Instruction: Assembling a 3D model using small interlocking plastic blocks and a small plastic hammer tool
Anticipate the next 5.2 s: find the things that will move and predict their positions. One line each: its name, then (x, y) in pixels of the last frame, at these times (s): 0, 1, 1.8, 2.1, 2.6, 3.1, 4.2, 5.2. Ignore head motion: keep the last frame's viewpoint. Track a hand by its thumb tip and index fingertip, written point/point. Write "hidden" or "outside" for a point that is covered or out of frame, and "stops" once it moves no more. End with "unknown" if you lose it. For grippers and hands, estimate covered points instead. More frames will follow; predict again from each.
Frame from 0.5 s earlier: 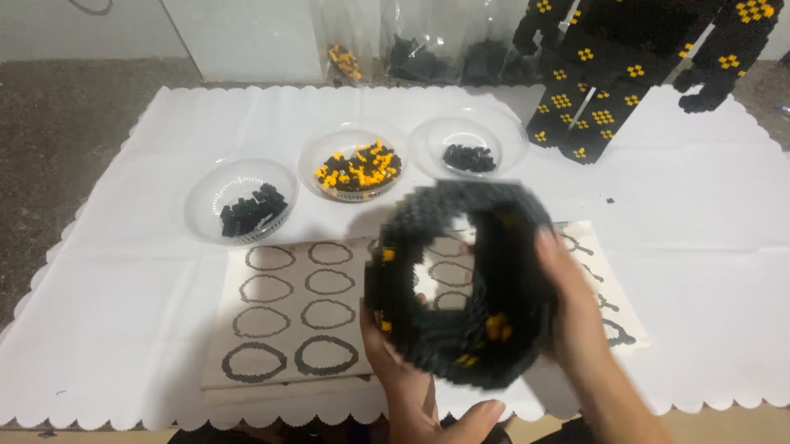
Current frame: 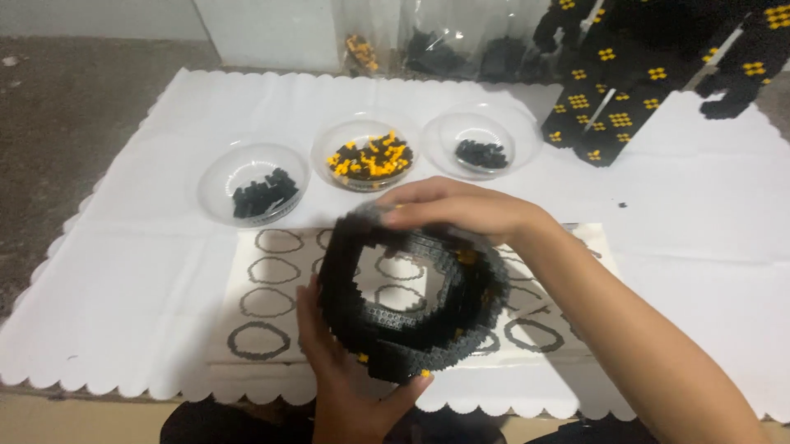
black and yellow hollow block model: (412, 294) (448, 166) (417, 157) (421, 165) (427, 171) (416, 191) (386, 227) (387, 222)
left hand: (428, 377)/(299, 290) (414, 203)/(343, 135) (357, 132)/(368, 109) (364, 142)/(367, 116) (371, 148)/(371, 118) (368, 136)/(394, 131) (369, 170)/(399, 164) (371, 178)/(397, 168)
right hand: (389, 223)/(360, 219) (538, 142)/(500, 141) (503, 150)/(462, 130) (499, 161)/(468, 139) (513, 176)/(471, 160) (492, 174)/(454, 168) (466, 185)/(423, 179) (465, 188)/(427, 180)

